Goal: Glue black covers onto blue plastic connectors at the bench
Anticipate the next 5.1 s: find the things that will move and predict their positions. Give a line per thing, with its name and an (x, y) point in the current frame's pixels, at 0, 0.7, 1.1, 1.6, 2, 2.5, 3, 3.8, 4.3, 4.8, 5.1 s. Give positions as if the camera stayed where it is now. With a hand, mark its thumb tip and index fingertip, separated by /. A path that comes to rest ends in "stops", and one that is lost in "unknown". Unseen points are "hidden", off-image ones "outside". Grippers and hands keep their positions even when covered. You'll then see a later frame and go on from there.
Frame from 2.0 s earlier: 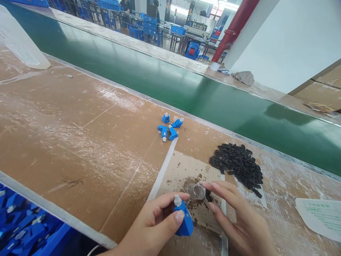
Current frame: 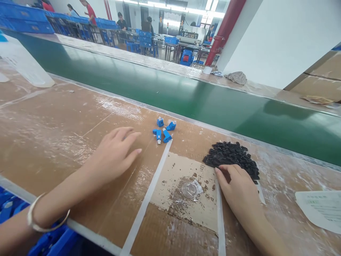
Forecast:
blue plastic connector: (120, 149) (113, 147) stops
blue plastic connector: (158, 134) (155, 156) (161, 156) (162, 155) (164, 157) (179, 197) (186, 215) (174, 186) (120, 134) stops
blue plastic connector: (167, 136) (167, 136) (167, 136) (167, 136) (167, 136) (167, 136) (167, 136) (167, 136) (167, 136) (164, 151) (162, 155)
small black cover: hidden (215, 172) (210, 178) (201, 190) (196, 190) (209, 201) (196, 216) hidden hidden hidden hidden
left hand: (139, 146)/(141, 135) (157, 156)/(159, 159) (158, 154)/(162, 157) (160, 156)/(164, 154) (168, 161)/(172, 157) (186, 199)/(187, 188) (188, 218)/(184, 203) (176, 180)/(177, 176) (151, 136)/(157, 132) (165, 153)/(168, 154) (157, 158)/(167, 160)
right hand: (217, 167)/(218, 169) (218, 182)/(209, 175) (217, 178)/(211, 175) (206, 195)/(197, 185) (203, 196)/(191, 183) (215, 210)/(214, 189) (202, 224)/(201, 196) (202, 206)/(194, 187) (218, 164)/(212, 159) (220, 168)/(214, 170) (218, 171)/(216, 176)

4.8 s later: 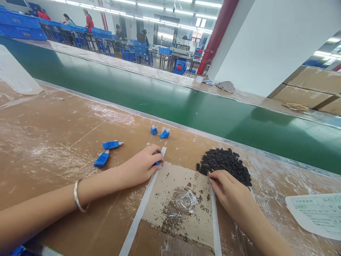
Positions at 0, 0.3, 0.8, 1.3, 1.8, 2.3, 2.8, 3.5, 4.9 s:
blue plastic connector: (158, 161) (155, 165) (155, 168) (154, 171) (158, 173) (167, 196) (167, 212) (164, 208) hidden
small black cover: hidden hidden (206, 191) (191, 203) (194, 203) (200, 200) (184, 213) hidden hidden
left hand: (159, 163)/(163, 164) (151, 168)/(161, 170) (152, 170)/(161, 163) (156, 176)/(163, 163) (159, 180)/(162, 181) (170, 208)/(178, 201) (173, 226)/(181, 198) (168, 219)/(173, 194) (167, 137)/(167, 132)
right hand: (214, 177)/(209, 179) (213, 180)/(211, 185) (207, 192)/(201, 187) (199, 209)/(186, 198) (201, 207)/(189, 197) (204, 207)/(200, 192) (188, 223)/(188, 201) outside/(176, 206) (202, 171)/(198, 170)

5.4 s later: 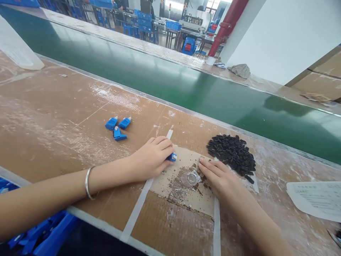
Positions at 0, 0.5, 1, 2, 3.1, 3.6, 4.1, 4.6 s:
blue plastic connector: (172, 156) (173, 165) (176, 167) (174, 165) (180, 186) (177, 184) (175, 186) hidden
blue plastic connector: hidden (166, 141) (163, 145) (158, 152) stops
small black cover: hidden (209, 169) (210, 171) (196, 180) (194, 188) (191, 189) (187, 189) hidden
small black cover: hidden hidden hidden (204, 161) (204, 161) (204, 161) (210, 161) (214, 161)
left hand: (171, 158)/(172, 156) (171, 168)/(175, 166) (174, 171)/(180, 168) (179, 172)/(187, 171) (191, 194)/(197, 188) (188, 188)/(192, 185) (184, 185)/(196, 184) (148, 128)/(147, 131)
right hand: (214, 174)/(197, 165) (208, 168)/(203, 167) (209, 171)/(205, 170) (201, 182)/(189, 171) (200, 192)/(201, 165) (194, 198)/(182, 186) (213, 195)/(209, 166) (216, 163)/(211, 160)

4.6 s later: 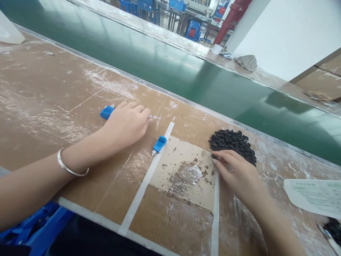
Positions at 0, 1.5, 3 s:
blue plastic connector: (159, 145) (166, 148) (179, 165)
small black cover: (216, 156) (210, 168) (202, 177)
left hand: (147, 118)/(146, 121) (169, 150)/(170, 149) (183, 168)/(184, 152)
right hand: (218, 158)/(212, 154) (210, 166)/(204, 164) (206, 183)/(198, 166)

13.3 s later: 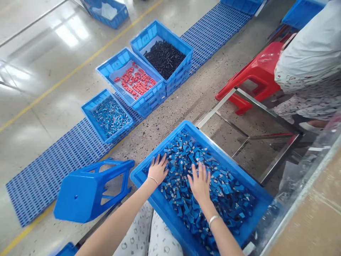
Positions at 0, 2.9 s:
left hand: (167, 171)/(170, 161) (86, 123)/(85, 125)
right hand: (191, 177)/(194, 167) (116, 108)/(120, 108)

